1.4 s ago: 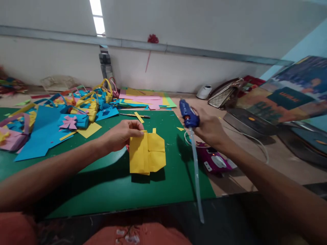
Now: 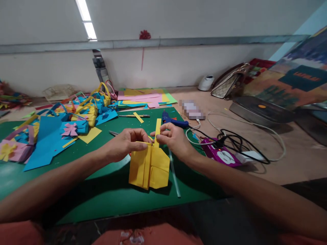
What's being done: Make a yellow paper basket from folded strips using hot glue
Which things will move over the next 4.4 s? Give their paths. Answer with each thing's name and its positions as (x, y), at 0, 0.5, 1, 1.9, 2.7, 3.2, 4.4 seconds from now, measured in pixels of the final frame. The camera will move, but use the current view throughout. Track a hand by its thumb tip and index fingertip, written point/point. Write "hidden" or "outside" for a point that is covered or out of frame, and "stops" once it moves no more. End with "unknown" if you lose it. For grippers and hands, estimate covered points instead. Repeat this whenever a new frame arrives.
yellow folded paper basket: (149, 166) (148, 170) (146, 174) (150, 171) (151, 166) stops
left hand: (150, 147)/(147, 143) (150, 148)/(146, 144) (150, 150)/(147, 147) (153, 152)/(148, 149) (152, 148)/(152, 145) (153, 147)/(156, 144) (154, 148)/(149, 146)
right hand: (155, 136)/(160, 131) (156, 137)/(152, 135) (161, 139)/(155, 143) (158, 139)/(152, 136) (160, 138)/(157, 136) (161, 134)/(157, 133) (156, 141)/(159, 146)

